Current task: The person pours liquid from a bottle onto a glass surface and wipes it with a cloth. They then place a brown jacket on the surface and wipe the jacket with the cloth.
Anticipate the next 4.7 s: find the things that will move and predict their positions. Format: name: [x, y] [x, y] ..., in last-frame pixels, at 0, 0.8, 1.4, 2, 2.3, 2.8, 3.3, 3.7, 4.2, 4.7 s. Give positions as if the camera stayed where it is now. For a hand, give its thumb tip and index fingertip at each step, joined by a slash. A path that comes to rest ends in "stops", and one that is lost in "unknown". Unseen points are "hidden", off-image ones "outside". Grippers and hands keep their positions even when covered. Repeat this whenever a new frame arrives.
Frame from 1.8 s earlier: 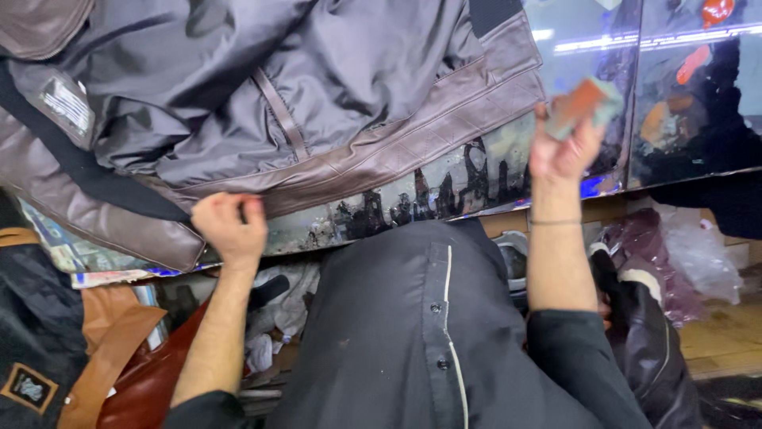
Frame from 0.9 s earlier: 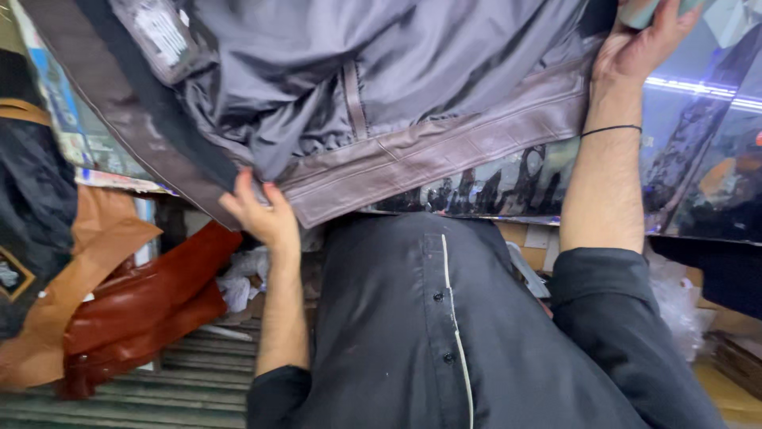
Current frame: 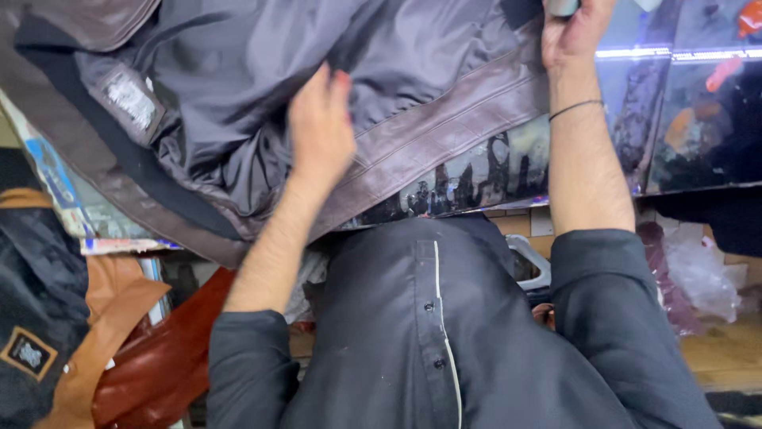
brown leather jacket: [262, 101] [415, 98] stops
stained green cloth: hidden [569, 148] [552, 179] [549, 194] [562, 189] [660, 154] [647, 157] [665, 136] [699, 132] [646, 135]
left hand: [356, 115]/[352, 82] [527, 169]/[531, 134] [542, 189]/[544, 174] [545, 196]/[554, 179] [559, 206]/[582, 164] [489, 138]/[510, 97] [483, 149]/[509, 103] [480, 150]/[508, 106] [477, 119]/[499, 80] [473, 98]/[492, 41]

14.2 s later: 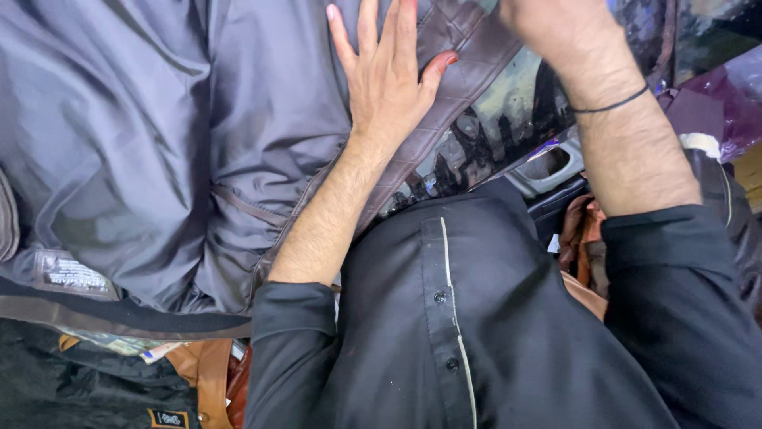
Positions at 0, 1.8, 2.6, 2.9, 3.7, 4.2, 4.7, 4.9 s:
brown leather jacket: [196, 137] hidden [268, 132] stops
stained green cloth: hidden [584, 84] [556, 104] [566, 116] [604, 112] [633, 90] [631, 79] [635, 86]

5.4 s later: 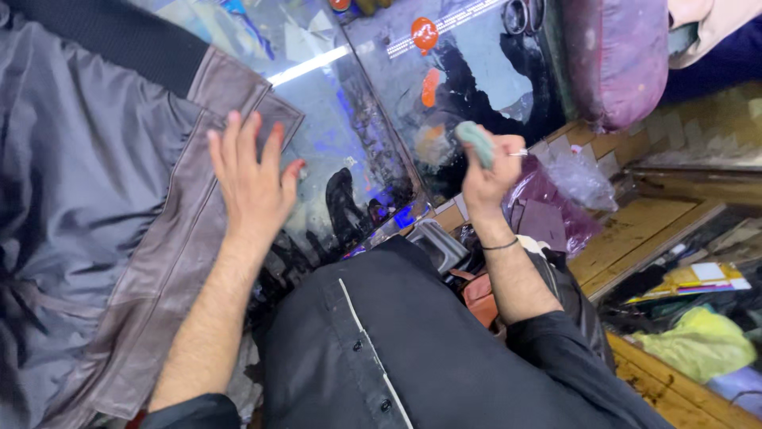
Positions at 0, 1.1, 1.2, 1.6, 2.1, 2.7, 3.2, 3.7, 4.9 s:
brown leather jacket: [83, 220] [83, 220] [83, 220] [83, 220] [83, 220] [83, 220] [45, 303] outside outside
stained green cloth: [475, 143] [435, 139] [445, 127] [446, 113] [435, 140] [437, 101] [439, 139] [443, 129] hidden
left hand: [304, 168]/[284, 130] [296, 159]/[267, 119] [296, 158]/[267, 118] [298, 160]/[268, 119] [297, 159]/[270, 118] [296, 157]/[267, 117] [247, 149]/[224, 108] [234, 234]/[206, 200] [247, 212]/[182, 146]
right hand: [466, 144]/[469, 136] [449, 132]/[446, 119] [450, 131]/[447, 120] [456, 128]/[442, 116] [446, 133]/[437, 123] [436, 117]/[441, 108] [446, 135]/[449, 129] [446, 136]/[444, 125] unknown

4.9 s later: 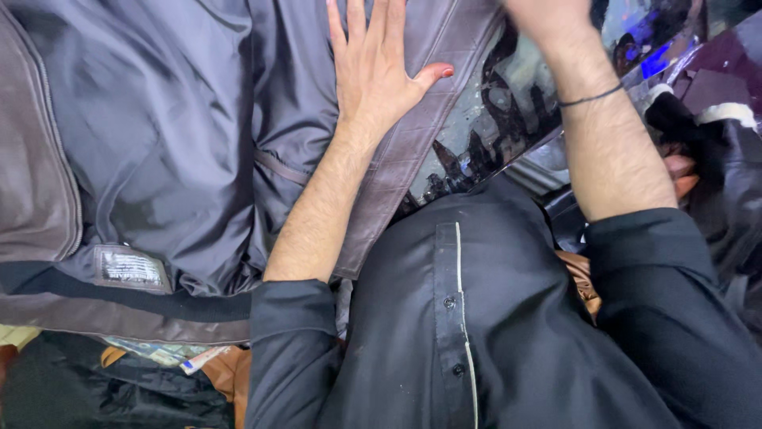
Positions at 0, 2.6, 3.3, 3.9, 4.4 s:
stained green cloth: hidden [423, 114] [460, 23] [423, 100] [400, 126]
left hand: [452, 68]/outside [323, 63]/[313, 65] [326, 84]/[309, 84] [329, 87]/[319, 85] [329, 88]/[320, 84]

